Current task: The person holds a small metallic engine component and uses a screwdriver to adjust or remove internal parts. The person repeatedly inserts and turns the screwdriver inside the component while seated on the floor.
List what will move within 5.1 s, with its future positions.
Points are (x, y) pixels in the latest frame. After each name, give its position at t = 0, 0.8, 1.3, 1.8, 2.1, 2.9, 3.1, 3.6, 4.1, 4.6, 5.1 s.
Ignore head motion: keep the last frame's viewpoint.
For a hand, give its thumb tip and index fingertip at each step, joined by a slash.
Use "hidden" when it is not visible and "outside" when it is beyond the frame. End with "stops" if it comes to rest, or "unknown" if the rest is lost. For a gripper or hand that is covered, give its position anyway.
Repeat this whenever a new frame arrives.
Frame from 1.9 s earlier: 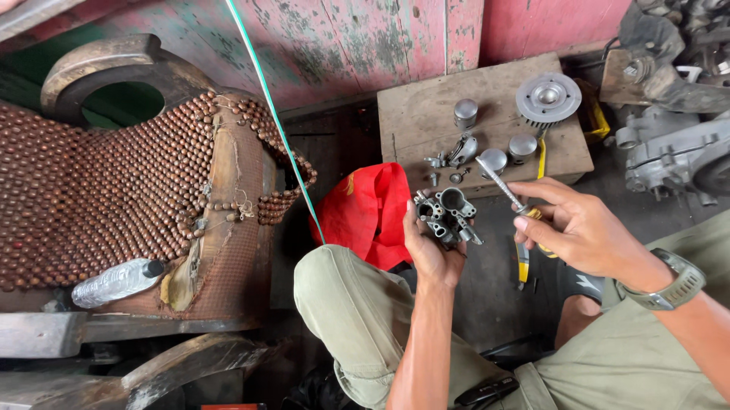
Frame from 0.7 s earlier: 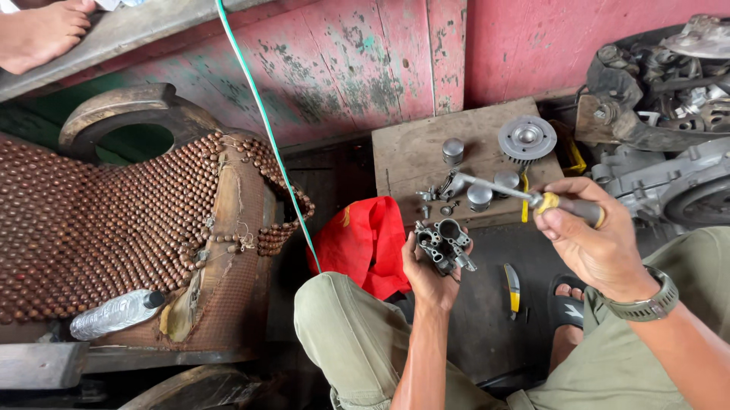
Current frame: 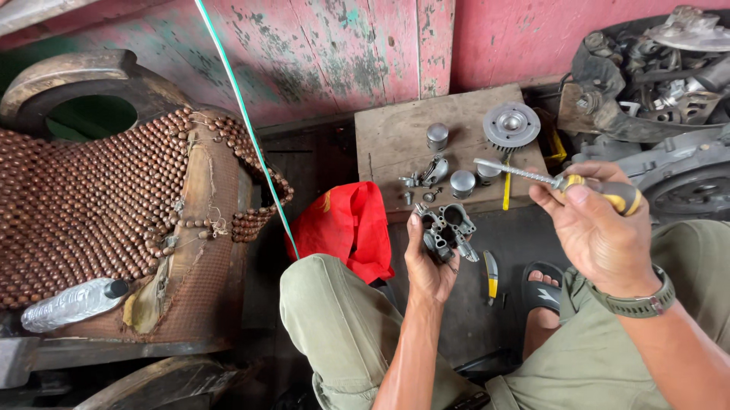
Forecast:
small metal carburetor body: (446, 231) (454, 232) (455, 225) (455, 226) (453, 227) (447, 229) (444, 229) (452, 230) (457, 232) (457, 235) (461, 237)
yellow and grey screwdriver: (563, 186) (574, 190) (576, 191) (557, 198) (540, 205) (521, 215) (519, 217) (511, 225) (518, 230) (517, 226) (511, 226)
left hand: (416, 216)/(427, 205) (426, 220)/(439, 210) (428, 213)/(427, 201) (429, 213)/(430, 202) (428, 215)/(430, 203) (426, 223)/(427, 204) (424, 223)/(426, 208) (422, 215)/(432, 201) (431, 217)/(436, 210) (428, 218)/(443, 209) (427, 222)/(447, 215)
right hand: (573, 193)/(578, 174) (573, 191)/(628, 177) (576, 190)/(635, 156) (544, 202)/(604, 173) (522, 208)/(586, 183) (504, 219)/(569, 201) (497, 220)/(563, 202) (489, 231)/(554, 213) (494, 231)/(536, 208) (495, 220)/(511, 210) (498, 223)/(511, 213)

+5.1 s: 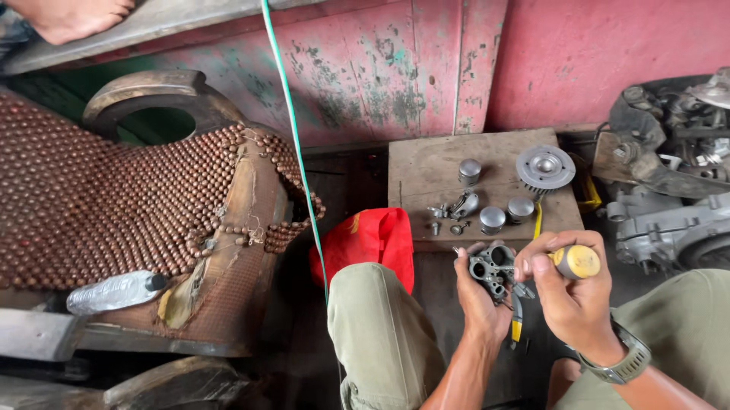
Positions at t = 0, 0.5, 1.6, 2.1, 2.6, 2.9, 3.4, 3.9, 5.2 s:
yellow and grey screwdriver: (553, 263) (541, 266) (574, 281) (582, 286) (575, 282) (566, 283) (573, 292) (532, 273) (582, 243)
left hand: (460, 252)/(481, 247) (457, 250)/(480, 243) (465, 254)/(490, 247) (470, 252)/(496, 246) (462, 254)/(489, 245) (458, 256)/(483, 247) (466, 254)/(492, 247) (451, 255)/(477, 250) (447, 250)/(475, 246)
right hand: (540, 259)/(553, 251) (558, 268)/(544, 258) (602, 284)/(570, 279) (602, 298)/(571, 292) (619, 294)/(583, 277) (601, 291)/(572, 279) (602, 307)/(571, 292) (549, 287)/(549, 254) (569, 249)/(580, 215)

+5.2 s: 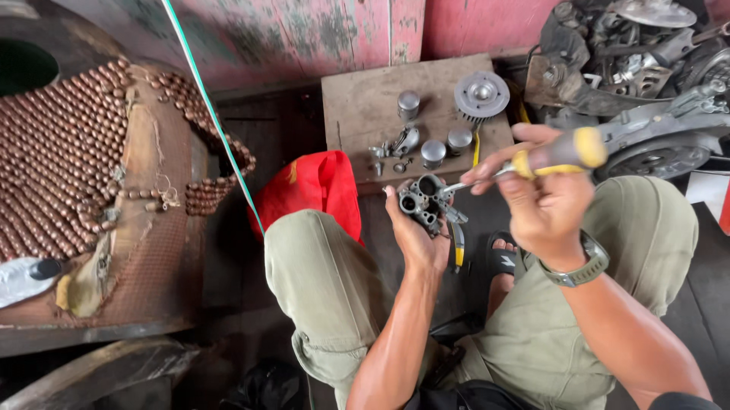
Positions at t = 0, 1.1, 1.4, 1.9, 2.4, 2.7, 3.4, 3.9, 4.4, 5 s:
small metal carburetor body: (425, 203) (444, 209) (444, 208) (457, 219) (463, 222) (459, 220) stops
yellow and grey screwdriver: (519, 165) (494, 174) (493, 176) (511, 183) (511, 191) (489, 181) (478, 173) (478, 181) (475, 182) (469, 180)
left hand: (389, 190)/(417, 182) (407, 184)/(430, 180) (412, 182)/(433, 181) (431, 188)/(448, 191) (442, 194)/(458, 210) (437, 194)/(451, 210) (434, 190)/(449, 206) (433, 190)/(447, 205) (433, 191)/(452, 200) (432, 189)/(447, 207)
right hand: (507, 173)/(517, 136) (486, 187)/(495, 127) (483, 189)/(490, 124) (492, 178)/(485, 189) (486, 189)/(484, 201) (474, 178)/(481, 170) (469, 188)/(467, 164) (450, 192)/(459, 179) (453, 189)/(459, 191) (452, 189)/(455, 185)

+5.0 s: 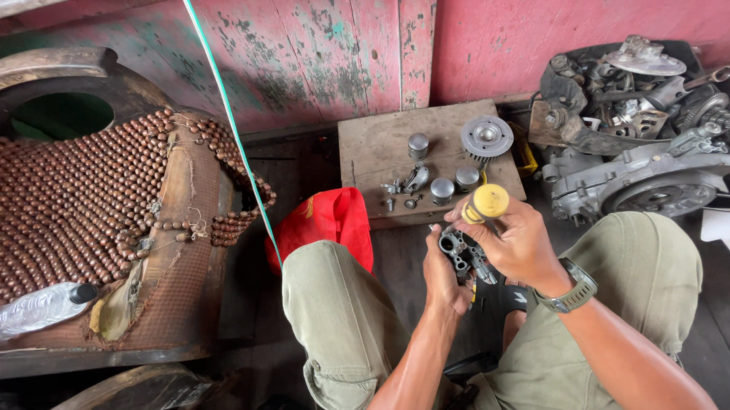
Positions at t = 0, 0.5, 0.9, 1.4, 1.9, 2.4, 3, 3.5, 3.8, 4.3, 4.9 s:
yellow and grey screwdriver: (472, 212) (478, 211) (483, 207) (474, 207) (474, 197) (467, 199) (485, 196) (485, 197) stops
right hand: (457, 220)/(459, 216) (454, 221)/(460, 216) (455, 221)/(462, 212) (446, 218)/(448, 214) (453, 211)/(446, 212) (446, 211)/(445, 207) (460, 210)/(455, 208) (462, 211)/(456, 206) (461, 214)/(455, 204) (459, 216)/(450, 203) (459, 221)/(452, 216)

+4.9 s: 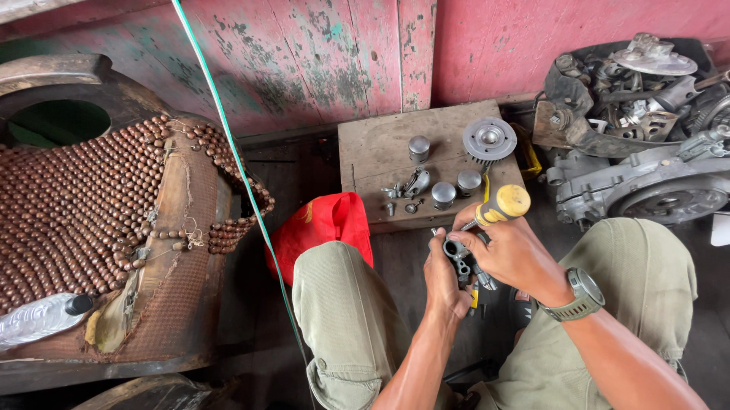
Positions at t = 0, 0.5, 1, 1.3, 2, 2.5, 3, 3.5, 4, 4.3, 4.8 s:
yellow and grey screwdriver: (485, 214) (489, 215) (492, 217) (493, 216) (503, 208) (466, 207) (460, 218) (467, 217) (470, 220) stops
left hand: (442, 228)/(453, 247) (447, 229)/(457, 247) (448, 230)/(458, 247) (448, 230)/(460, 247) (444, 230)/(458, 242) (441, 224)/(458, 237) (441, 228)/(453, 243) (442, 221)/(462, 230) (440, 229)/(456, 242) stops
right hand: (459, 233)/(452, 229) (463, 232)/(455, 222) (463, 233)/(456, 223) (466, 235)/(459, 230) (468, 227)/(465, 224) (467, 213)/(454, 225) (449, 235)/(453, 230) (447, 238)/(457, 236) (455, 235)/(457, 237) (446, 239)/(458, 238) (447, 236)/(474, 244)

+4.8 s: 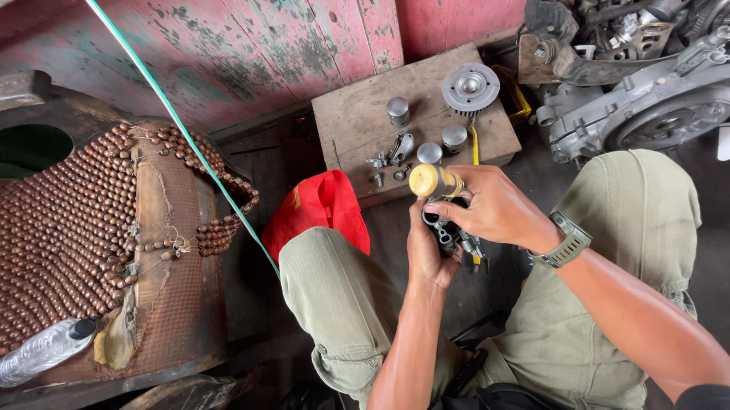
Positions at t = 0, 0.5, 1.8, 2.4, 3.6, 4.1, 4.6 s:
small metal carburetor body: (448, 230) (450, 231) (448, 233) (447, 236) (423, 255) (427, 250) (434, 247)
yellow and grey screwdriver: (448, 186) (449, 186) (444, 189) (442, 199) (419, 223) (422, 217) (430, 210)
left hand: (424, 195)/(443, 209) (427, 195)/(445, 209) (428, 197)/(443, 213) (416, 199)/(440, 216) (398, 221)/(416, 233) (402, 213)/(419, 228) (415, 211)/(426, 232)
right hand: (426, 203)/(454, 207) (432, 204)/(454, 207) (431, 200)/(440, 201) (434, 203)/(441, 210) (412, 230)/(404, 233) (412, 225)/(406, 224) (416, 225)/(418, 216)

